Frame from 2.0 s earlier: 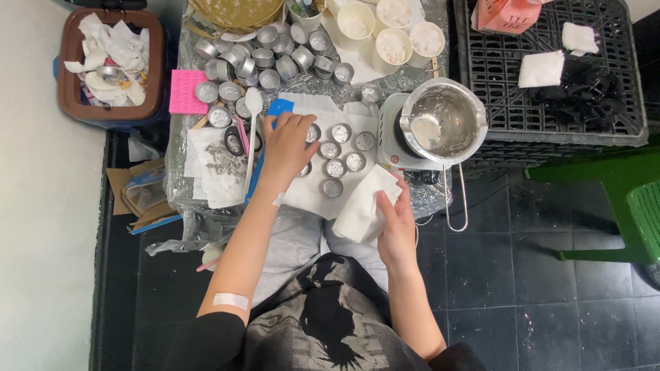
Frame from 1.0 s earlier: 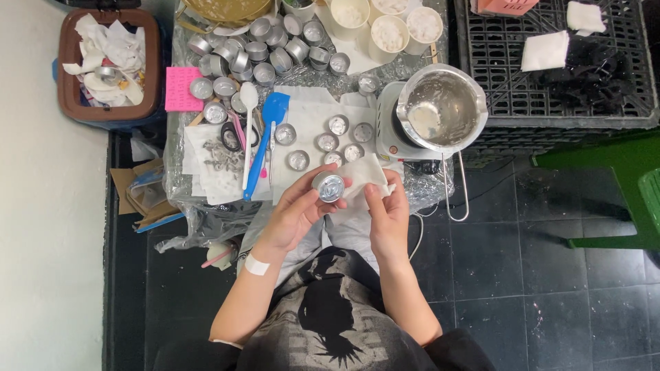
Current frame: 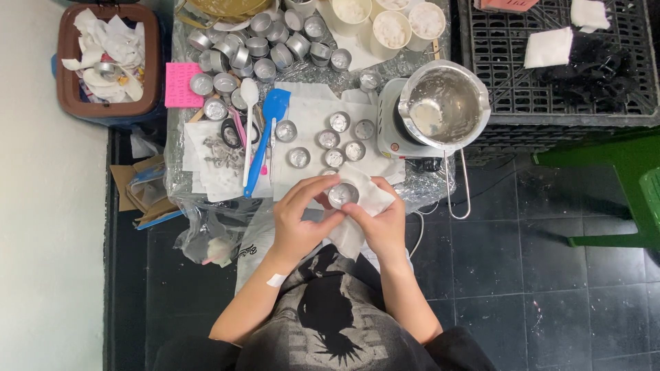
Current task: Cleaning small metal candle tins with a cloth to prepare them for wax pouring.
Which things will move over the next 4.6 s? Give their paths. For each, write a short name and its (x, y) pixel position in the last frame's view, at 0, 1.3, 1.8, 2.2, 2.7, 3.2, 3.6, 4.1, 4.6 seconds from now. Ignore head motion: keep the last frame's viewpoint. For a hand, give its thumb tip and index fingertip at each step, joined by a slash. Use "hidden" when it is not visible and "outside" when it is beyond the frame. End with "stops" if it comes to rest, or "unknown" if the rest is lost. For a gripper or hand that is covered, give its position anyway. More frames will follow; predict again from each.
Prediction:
white cloth: (359, 214) (344, 231) (346, 214) (342, 230) (351, 214) (348, 211) (346, 214) stops
small metal candle tin: (342, 195) (349, 200) (337, 203) (323, 165) (307, 123) (298, 106) stops
small metal candle tin: (328, 138) (328, 138) (328, 138) (328, 138) (328, 138) (328, 138) (354, 98) (478, 78) (453, 77)
left hand: (343, 209)/(333, 177) (350, 218)/(347, 181) (339, 217)/(333, 188) (336, 211)/(338, 190) (316, 137)/(315, 113) (324, 139)/(316, 134) (343, 93)/(335, 87) (457, 71)/(460, 76) (437, 95)/(425, 70)
right hand: (344, 206)/(355, 186) (371, 194)/(355, 182) (342, 207)/(344, 179) (336, 206)/(337, 186) (357, 192)/(358, 175) (354, 191)/(355, 175) (351, 197)/(352, 182) (350, 206)/(350, 190) (347, 208)/(348, 190)

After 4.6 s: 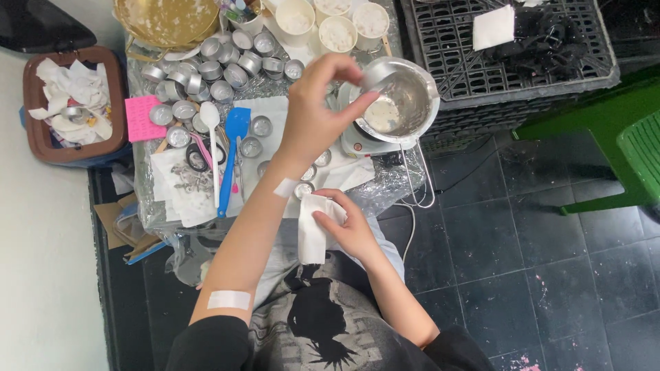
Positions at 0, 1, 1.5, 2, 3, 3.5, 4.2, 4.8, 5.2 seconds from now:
white cloth: (315, 227) (322, 198) (320, 196) (319, 221) (322, 195) (316, 204) (319, 200) (318, 192) (313, 223)
small metal candle tin: (377, 77) (282, 204) (282, 203) (282, 198) (289, 192) (286, 196) (284, 200) (272, 204) (274, 196)
left hand: (372, 96)/(354, 74) (303, 223)/(289, 186) (305, 218)/(279, 192) (303, 212)/(285, 187) (301, 207)/(284, 182) (303, 215)/(288, 185) (301, 214)/(293, 188) stops
right hand: (316, 216)/(314, 198) (310, 204)/(307, 187) (315, 203)/(312, 186) (321, 202)/(319, 182) (324, 193)/(317, 177) (314, 209)/(313, 201) (319, 195)/(312, 183) (313, 196)/(315, 179) (310, 204)/(314, 187)

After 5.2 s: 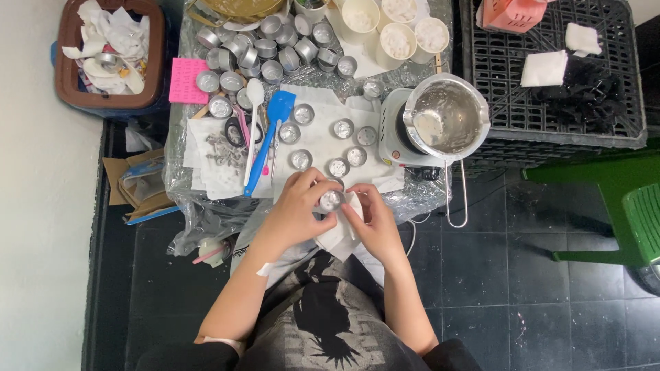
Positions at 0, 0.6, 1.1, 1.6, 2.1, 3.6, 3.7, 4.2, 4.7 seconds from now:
white cloth: (342, 229) (352, 223) (357, 212) (362, 233) (364, 244) (354, 240) stops
small metal candle tin: (330, 199) (315, 136) stops
small metal candle tin: (334, 183) (334, 183) (320, 171) (331, 187) (350, 209) (343, 210) (342, 211) (351, 198) (351, 198)
left hand: (334, 216)/(339, 190) (342, 202)/(336, 176) (325, 185)/(317, 151) (334, 202)/(325, 172) (345, 228)/(346, 190) (348, 225)/(349, 199) (347, 226)/(347, 198) (353, 220)/(352, 206) (353, 220)/(351, 208)
right hand: (343, 209)/(350, 193) (361, 211)/(368, 183) (368, 204)/(368, 195) (358, 208)/(360, 199) (362, 229)/(362, 194) (354, 223)/(360, 199) (352, 224)/(359, 199) (359, 216)/(368, 192) (358, 217)/(367, 193)

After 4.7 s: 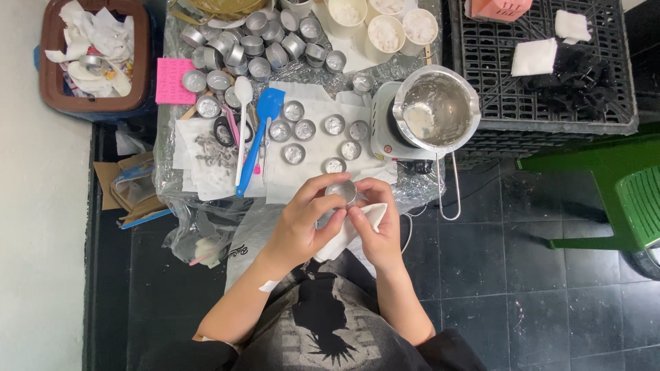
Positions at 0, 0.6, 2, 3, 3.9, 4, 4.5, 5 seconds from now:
white cloth: (350, 232) (347, 233) (371, 216) (374, 220) (445, 187) (440, 174) (360, 191) (353, 208)
small metal candle tin: (341, 192) (337, 201) hidden (347, 213) (334, 198) (330, 197) (312, 190) (337, 197)
left hand: (345, 214)/(342, 201) (343, 215)/(344, 186) (346, 217)/(344, 198) (352, 223)/(350, 192) (344, 219)/(333, 175) (337, 216)/(334, 176) (298, 200)/(315, 167) (343, 208)/(328, 182)
right hand: (351, 210)/(359, 185) (349, 213)/(356, 190) (352, 199)/(359, 188) (355, 203)/(359, 197) (458, 130)/(459, 130) (461, 117)/(499, 97) (371, 183)/(387, 153) (387, 186)/(353, 178)

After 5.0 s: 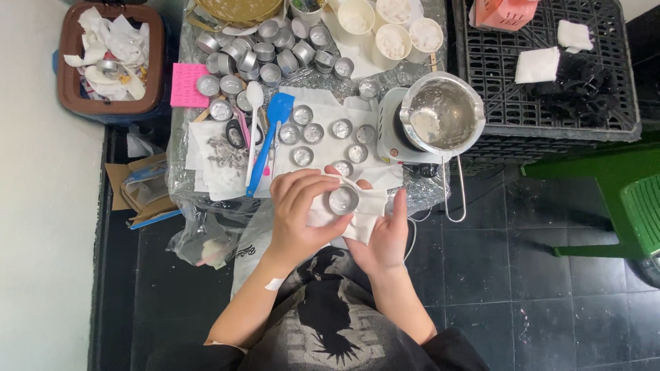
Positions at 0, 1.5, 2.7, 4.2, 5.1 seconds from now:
white cloth: (359, 211) (350, 215) (350, 221) (357, 204) (350, 234)
small metal candle tin: (343, 200) (337, 209) (333, 203) (322, 164) (322, 164)
small metal candle tin: (342, 169) (342, 169) (342, 169) (337, 185) (352, 200)
left hand: (349, 211)/(334, 185) (340, 228)/(338, 196) (339, 216)/(339, 189) (336, 204)/(335, 170) (347, 217)/(351, 185)
right hand: (392, 190)/(359, 182) (353, 199)/(350, 187) (354, 207)/(356, 195) (370, 189)/(366, 183) (362, 204)/(351, 185)

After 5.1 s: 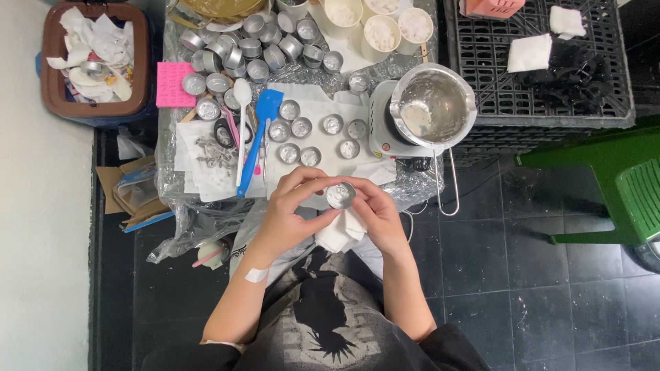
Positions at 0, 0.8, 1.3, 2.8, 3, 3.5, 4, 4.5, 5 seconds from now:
white cloth: (341, 230) (344, 221) (350, 222) (360, 228) (361, 228) (359, 229) (359, 216) (364, 189) (341, 203)
small metal candle tin: (340, 195) (343, 188) (350, 185) (356, 195) (356, 194) (353, 196) (361, 180) (332, 187) (334, 185)
left hand: (337, 212)/(338, 180) (330, 195)/(339, 183) (334, 198)/(330, 191) (420, 128)/(427, 119) (400, 137)/(410, 135) (405, 143)/(424, 130) (363, 210)/(364, 170) (335, 205)/(331, 172) (333, 207)/(332, 171)
right hand: (352, 199)/(341, 180) (354, 195)/(351, 174) (364, 188)/(356, 174) (367, 201)/(365, 187) (368, 200)/(366, 187) (365, 201)/(362, 187) (371, 188)/(369, 172) (391, 167)/(376, 155) (350, 183)/(337, 167)

